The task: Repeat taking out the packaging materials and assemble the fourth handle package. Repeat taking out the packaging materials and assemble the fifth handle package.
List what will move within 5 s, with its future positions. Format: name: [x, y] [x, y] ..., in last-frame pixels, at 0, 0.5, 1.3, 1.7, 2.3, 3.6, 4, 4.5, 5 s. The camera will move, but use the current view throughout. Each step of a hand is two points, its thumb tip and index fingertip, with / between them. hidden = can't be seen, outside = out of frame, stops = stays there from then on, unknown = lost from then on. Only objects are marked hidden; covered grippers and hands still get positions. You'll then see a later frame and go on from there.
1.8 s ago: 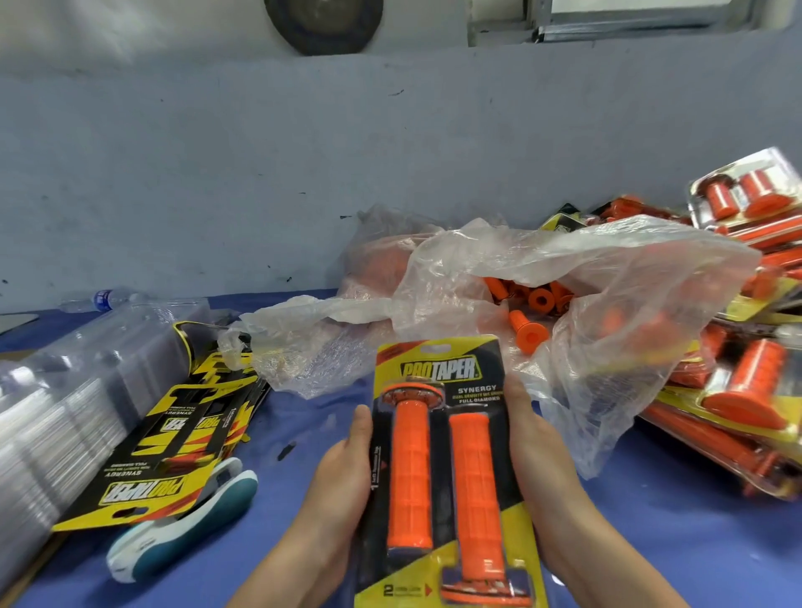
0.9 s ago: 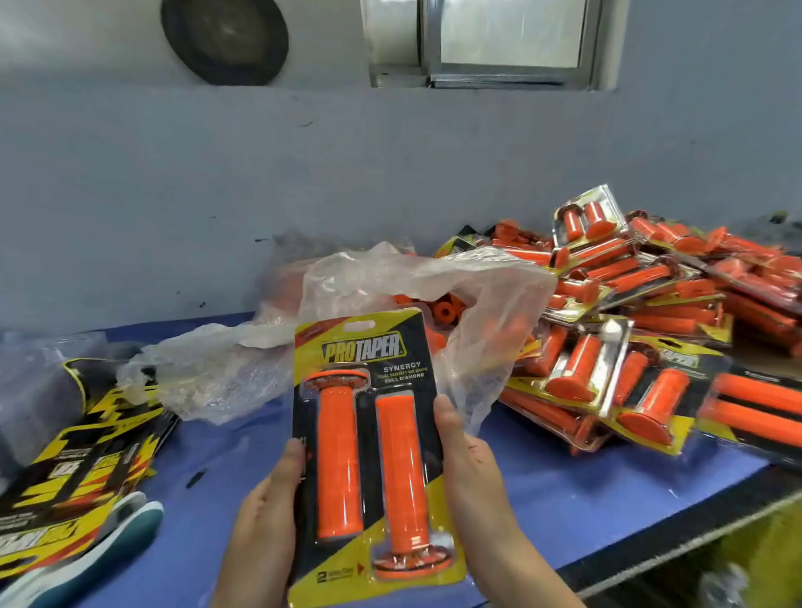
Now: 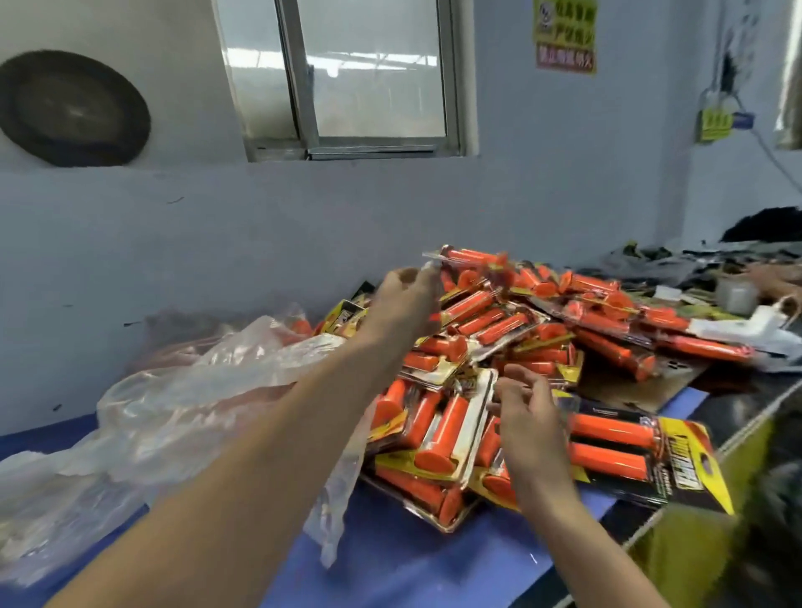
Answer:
sealed package of two orange grips: [474, 259] [457, 261] [457, 261] [457, 261] [457, 261] [457, 261] [457, 261] [457, 261] hidden
left hand: [433, 262]/[434, 277] [267, 486]/[278, 496] outside outside outside outside outside outside outside
right hand: [507, 369]/[502, 361] [342, 494]/[347, 462] outside outside outside outside [85, 470]/[152, 492] [236, 528]/[263, 552] [142, 604]/[140, 599]

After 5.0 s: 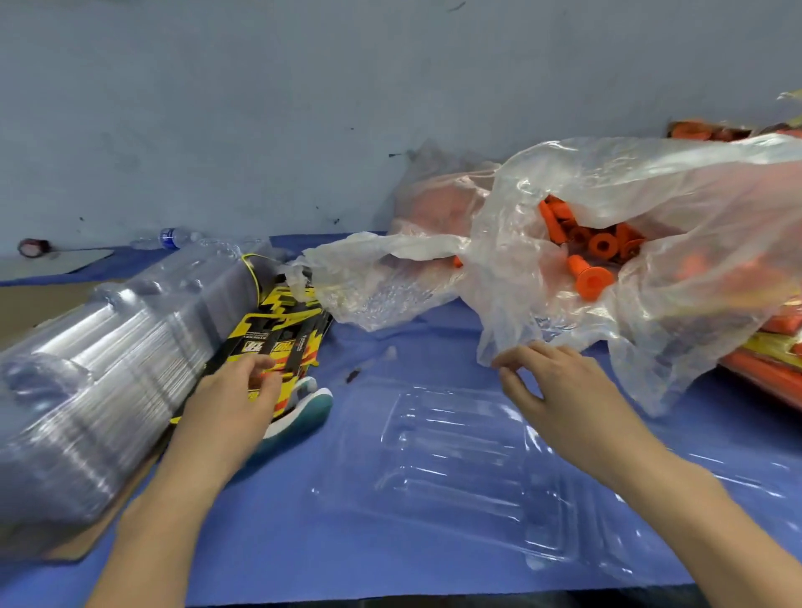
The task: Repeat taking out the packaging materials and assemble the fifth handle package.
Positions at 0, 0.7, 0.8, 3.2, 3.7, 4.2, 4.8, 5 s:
black and yellow insert card: [263, 351] [255, 359] [253, 359] hidden hidden [186, 401] [417, 433] [424, 448]
black and yellow insert card: hidden hidden hidden [260, 324] [261, 300] [264, 329] stops
left hand: [275, 373]/[276, 364] [279, 392]/[268, 375] [287, 399]/[272, 377] unknown
right hand: [505, 370]/[492, 367] [496, 389]/[496, 361] [499, 393]/[500, 371] [326, 327]/[326, 338] [305, 318]/[294, 312] [312, 278]/[285, 275] [550, 292]/[521, 291] [551, 339]/[530, 325]

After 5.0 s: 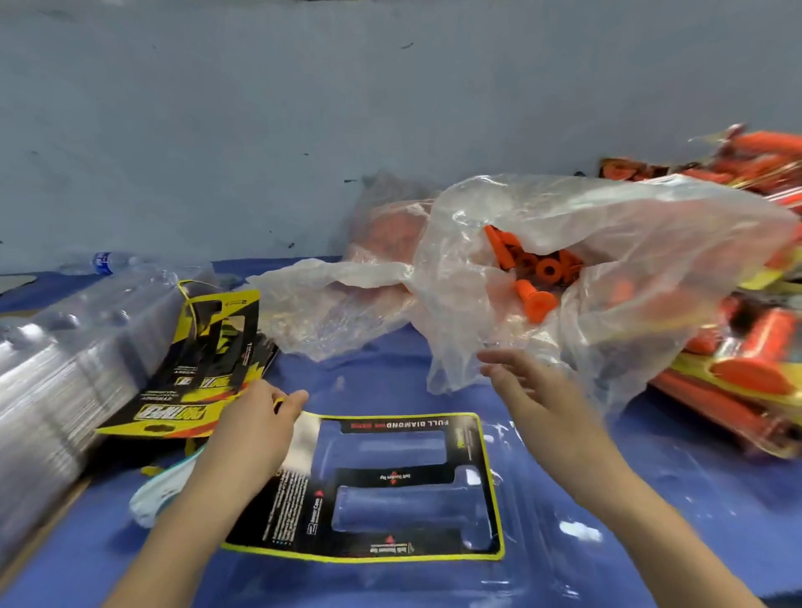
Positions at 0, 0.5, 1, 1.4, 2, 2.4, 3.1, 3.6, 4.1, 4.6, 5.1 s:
black and yellow insert card: [373, 486] [377, 504] [388, 508] [395, 496] [399, 497] [393, 494] [390, 487] [391, 484] [387, 483] [396, 484] [393, 487]
left hand: [299, 388]/[283, 404] [303, 398]/[285, 419] [291, 412]/[280, 405] [304, 482]/[309, 471] [307, 457]/[316, 431] [315, 448]/[315, 425] [263, 510]/[264, 484] [290, 473]/[282, 440] [518, 594]/[507, 545] [450, 502]/[454, 462] [350, 433]/[360, 411]
right hand: [494, 368]/[474, 355] [476, 411]/[456, 387] [477, 416]/[453, 395] [479, 409]/[453, 392] [484, 403]/[451, 382] [474, 404]/[450, 378] [487, 414]/[447, 393] [492, 410]/[446, 391] [489, 407]/[448, 391] [492, 410]/[451, 391] [411, 419]/[381, 397]

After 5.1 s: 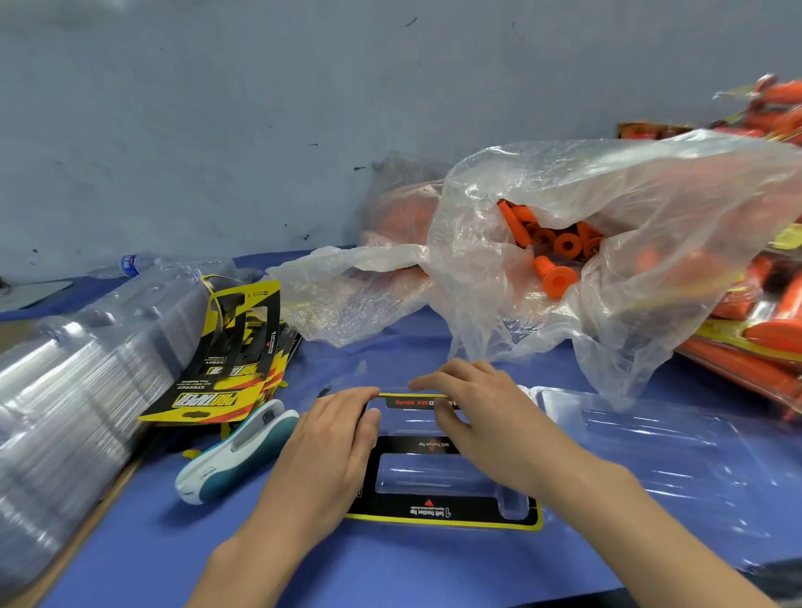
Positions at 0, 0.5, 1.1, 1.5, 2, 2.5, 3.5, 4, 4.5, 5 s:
black and yellow insert card: [420, 460] [415, 456] [419, 458] [422, 460] [418, 457] [424, 457] [413, 453] [404, 452] [408, 451] [426, 450]
left hand: [375, 410]/[383, 390] [361, 399]/[368, 377] [293, 411]/[320, 384] [316, 421]/[348, 390] [253, 430]/[293, 404] [271, 442]/[316, 429] [549, 560]/[541, 516] [541, 524]/[534, 521] [527, 506]/[528, 498] [462, 403]/[474, 391]
right hand: [433, 395]/[403, 375] [444, 394]/[415, 376] [515, 373]/[490, 375] [518, 379]/[498, 392] [522, 375]/[500, 384] [517, 380]/[497, 390] [540, 378]/[518, 401] [530, 386]/[519, 413] [544, 379]/[524, 399] [559, 339]/[525, 351]

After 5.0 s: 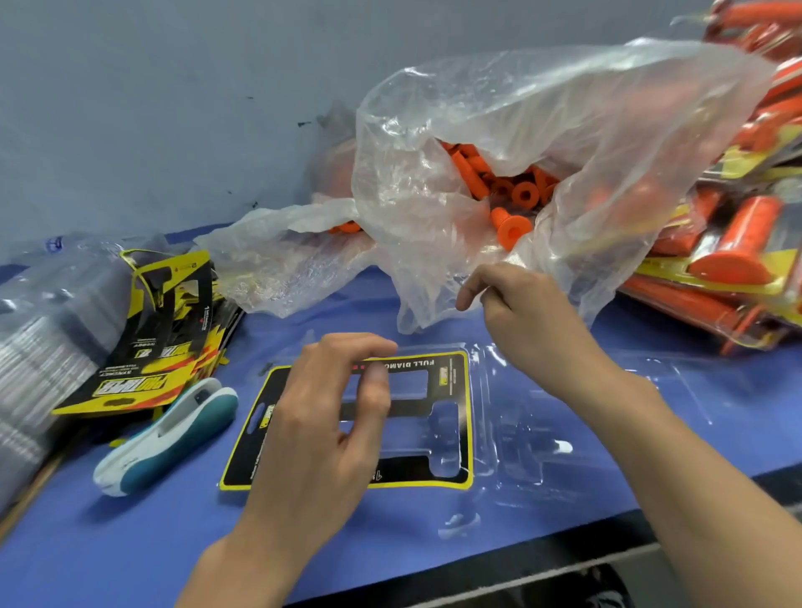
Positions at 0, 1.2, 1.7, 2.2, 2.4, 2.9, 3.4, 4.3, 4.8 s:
orange rubber handlebar grip: [510, 227] [510, 227] [514, 210] [520, 187] [459, 223] [365, 267] [335, 230] [368, 278] [338, 303]
left hand: [380, 364]/[395, 350] [484, 213]/[503, 207] unknown
right hand: [498, 288]/[463, 304] [512, 219]/[504, 190] [553, 202]/[543, 179] [551, 164]/[571, 141] [468, 214]/[470, 194] [357, 296]/[366, 290] [314, 303]/[308, 293] [369, 303]/[377, 234] [401, 283]/[398, 246]

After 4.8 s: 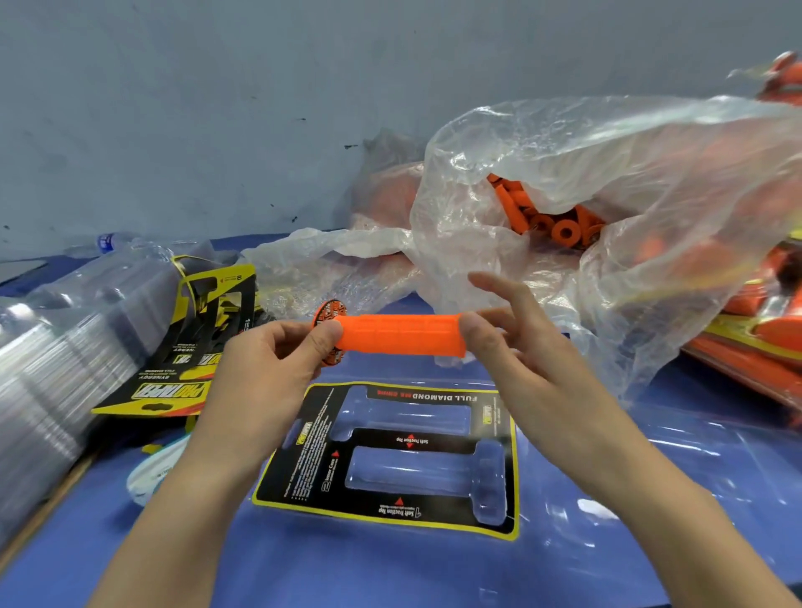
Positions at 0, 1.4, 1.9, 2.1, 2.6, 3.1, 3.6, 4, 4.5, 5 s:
orange rubber handlebar grip: [395, 335] [409, 413] [413, 412] [418, 408] stops
left hand: [332, 319]/[332, 336] [359, 377]/[348, 419] [365, 376]/[348, 404] [319, 349]/[316, 382] [277, 381]/[281, 402] [277, 359]/[281, 381] [274, 346]/[285, 364] [328, 290]/[341, 283] [330, 284]/[339, 286] [392, 372]/[331, 395]
right hand: [466, 323]/[462, 283] [481, 370]/[478, 369] [497, 374]/[477, 365] [498, 373]/[477, 366] [496, 364]/[483, 372] [477, 324]/[464, 328] [494, 314]/[478, 316] [365, 285]/[370, 312] [351, 283]/[352, 289] [366, 295]/[361, 291]

